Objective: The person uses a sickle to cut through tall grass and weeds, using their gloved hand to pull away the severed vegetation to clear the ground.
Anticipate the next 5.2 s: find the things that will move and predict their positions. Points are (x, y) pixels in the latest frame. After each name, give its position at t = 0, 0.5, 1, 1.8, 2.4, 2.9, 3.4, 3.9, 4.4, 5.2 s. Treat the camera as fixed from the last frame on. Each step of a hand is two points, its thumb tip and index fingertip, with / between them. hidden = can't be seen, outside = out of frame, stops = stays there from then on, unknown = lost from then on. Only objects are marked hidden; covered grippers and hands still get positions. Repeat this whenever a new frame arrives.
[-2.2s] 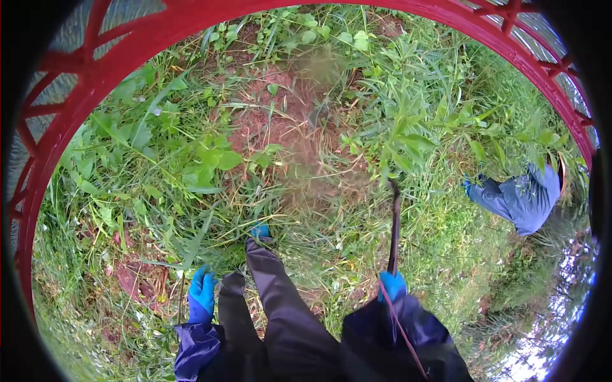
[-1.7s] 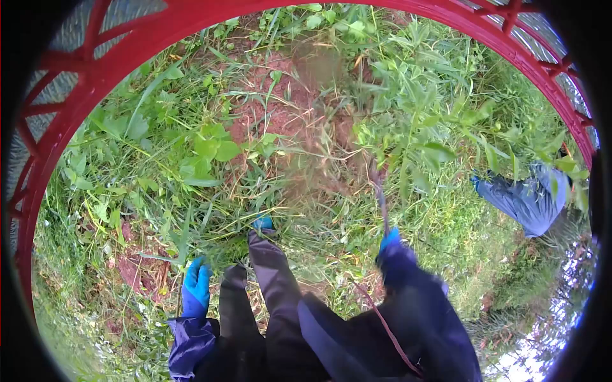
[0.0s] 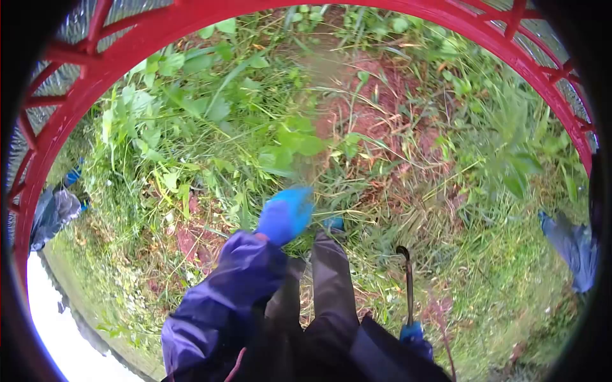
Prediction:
sickle with curved blade: (409, 282) (417, 225) (392, 222) (346, 175) (375, 128) (268, 196) (235, 158) (331, 70) outside outside
thin leafy weed stem: (206, 172) (217, 174) (215, 214) (200, 234) (201, 272) hidden hidden hidden hidden hidden
left hand: (310, 206)/(308, 189) (266, 154)/(260, 153) (306, 171)/(298, 167) (285, 192)/(286, 194) (155, 251)/(149, 248) (161, 251)/(152, 240) (163, 286)/(151, 275) (153, 282)/(144, 269) (132, 234)/(129, 226) (142, 224)/(146, 224)
right hand: (407, 323)/(407, 325) (401, 294)/(407, 299) (382, 295)/(391, 300) (334, 236)/(337, 239) (352, 195)/(356, 200) (293, 234)/(298, 235) (249, 202)/(251, 205) (320, 148)/(328, 155) (275, 16)/(282, 21) (209, 49)/(210, 55)

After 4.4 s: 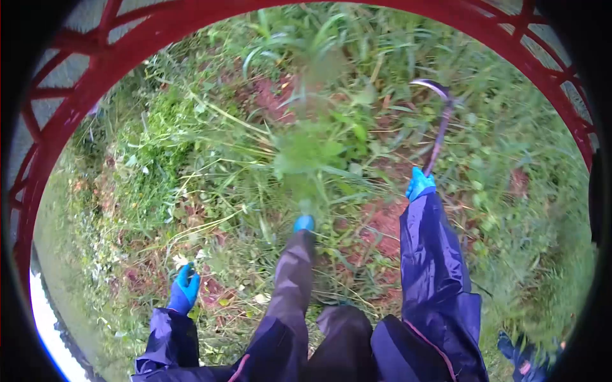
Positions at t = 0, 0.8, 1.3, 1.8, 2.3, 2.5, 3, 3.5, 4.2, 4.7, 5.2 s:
sickle with curved blade: (444, 124) (383, 105) (241, 198) (250, 152) (257, 93) (245, 91) (273, 140) (246, 124) (243, 95) (304, 138) (247, 84)
left hand: (196, 278)/(191, 266) (199, 263)/(198, 261) (190, 255)/(192, 254) (195, 266)/(200, 265) (205, 262)/(209, 261) (199, 261)/(203, 260) (199, 258)/(203, 259) (196, 276)/(200, 276) (199, 263)/(204, 264) (189, 272)/(194, 272) (194, 271)/(198, 271)
right hand: (411, 168)/(413, 176) (335, 142)/(335, 149) (252, 229)/(258, 228) (256, 182)/(264, 182) (259, 129)/(268, 133) (257, 122)/(265, 122) (289, 174)/(298, 177) (254, 157)/(258, 159) (260, 132)/(267, 129) (323, 156)/(326, 153) (258, 109)/(262, 108)

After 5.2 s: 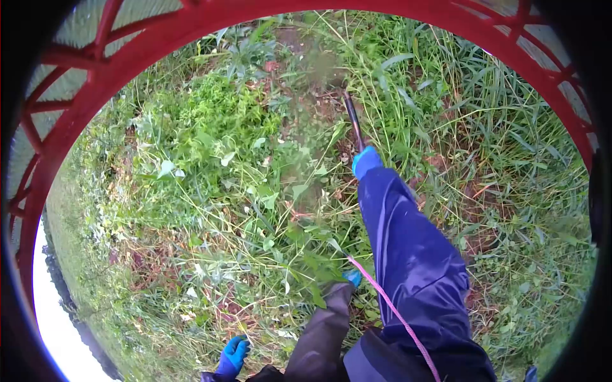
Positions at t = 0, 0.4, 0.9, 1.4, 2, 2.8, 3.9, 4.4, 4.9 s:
sickle with curved blade: (351, 113) (346, 213) (214, 349) (391, 217) (391, 251) (483, 324) (495, 356) (512, 290) (526, 267)
left hand: (245, 345)/(246, 339) (256, 359)/(258, 354) (243, 371)/(244, 367) (257, 368)/(259, 363) (248, 357)/(251, 352) (266, 318)/(266, 311) (517, 257)/(507, 252) (551, 227)/(542, 221) (554, 247)/(547, 244)
right hand: (357, 157)/(362, 155) (346, 272)/(350, 276) (267, 381)/(274, 374) (344, 262)/(346, 265) (374, 321)/(379, 323) (442, 352)/(438, 360) (496, 332)/(496, 334) (507, 284)/(507, 286) (521, 262)/(520, 266)

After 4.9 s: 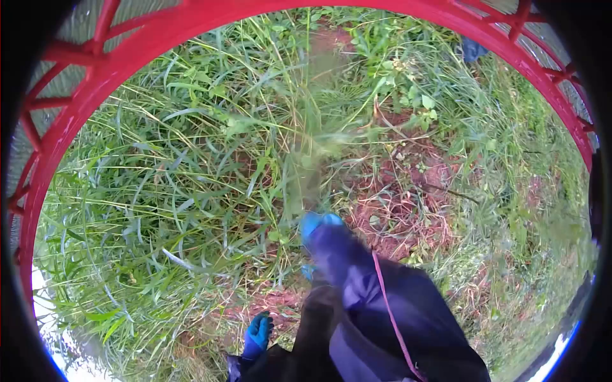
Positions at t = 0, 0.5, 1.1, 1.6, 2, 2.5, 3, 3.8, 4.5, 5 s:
sickle with curved blade: (312, 181) (386, 118) (339, 94) (265, 178) (289, 193) (318, 102) (296, 144) (260, 258) (199, 107) (249, 176)
bunch of tall grass: (196, 186) (196, 186) (196, 186) (184, 148) (203, 147) (195, 211) (183, 278) (171, 223) (204, 269) (212, 279)
left hand: (264, 320)/(267, 314) (253, 303)/(256, 297) (258, 293)/(262, 288) (239, 212)/(240, 197) (253, 154)/(240, 140) (215, 224)/(204, 223) (206, 302)/(197, 301) (202, 230)/(204, 198) (234, 285)/(229, 279) (239, 290)/(237, 284)
right hand: (305, 221)/(309, 228) (342, 172)/(348, 172) (326, 151)/(327, 155) (265, 229)/(268, 233) (302, 257)/(303, 257) (298, 156)/(301, 158) (300, 191)/(301, 199) (281, 317)/(287, 315) (226, 155)/(235, 153) (288, 210)/(297, 203)

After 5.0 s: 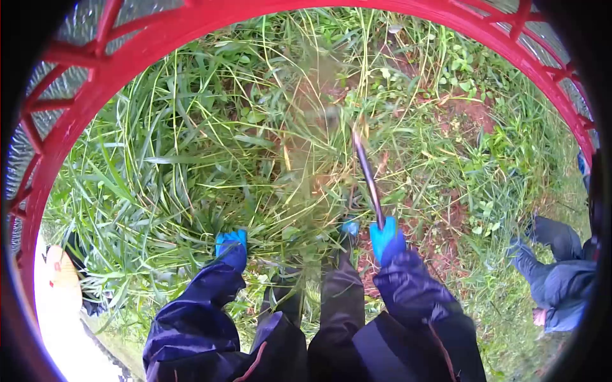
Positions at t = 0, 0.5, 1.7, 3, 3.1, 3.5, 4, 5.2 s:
sickle with curved blade: (363, 162) (345, 213) (384, 259) (317, 225) (360, 189) (274, 237) (260, 214) (256, 269)
bunch of tall grass: (220, 210) (216, 219) (215, 250) (211, 242) (211, 242) (209, 244) (206, 248) (197, 236)
left hand: (240, 241)/(241, 234) (241, 246)/(242, 238) (232, 281)/(231, 276) (227, 276)/(227, 269) (228, 275)/(227, 268) (228, 278)/(227, 271) (229, 280)/(229, 271) (230, 248)/(242, 231)
right hand: (372, 226)/(382, 226) (368, 264)/(374, 262) (381, 321)/(391, 320) (322, 275)/(329, 276) (342, 244)/(345, 246) (273, 277)/(277, 278) (262, 237)/(266, 239) (270, 309)/(278, 310)

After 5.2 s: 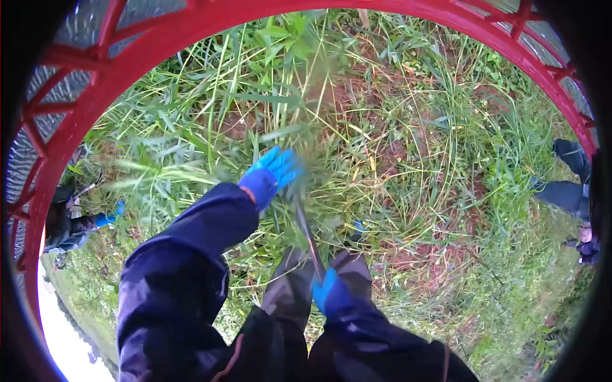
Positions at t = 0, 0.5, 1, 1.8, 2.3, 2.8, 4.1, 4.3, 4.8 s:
sickle with curved blade: (304, 224) (321, 175) (372, 167) (315, 129) (344, 165) (273, 135) (274, 252) (293, 271) (251, 131)
bunch of tall grass: (229, 172) (247, 229) (263, 236) (258, 241) (247, 243) (240, 247) (176, 199) (211, 207) (218, 254)
left hand: (274, 192)/(299, 166) (262, 274)/(260, 273) (281, 273)/(277, 273) (278, 286)/(275, 286) (271, 289)/(269, 289) (269, 287)/(267, 287) (218, 233)/(219, 205) (239, 245)/(235, 215) (259, 293)/(246, 292)
right hand: (321, 278)/(330, 279) (350, 230)/(359, 225) (415, 209)/(420, 206) (367, 179)/(376, 173) (383, 214)/(393, 211) (296, 182)/(297, 187) (297, 315)/(311, 312) (320, 332)/(333, 328) (281, 182)/(290, 180)

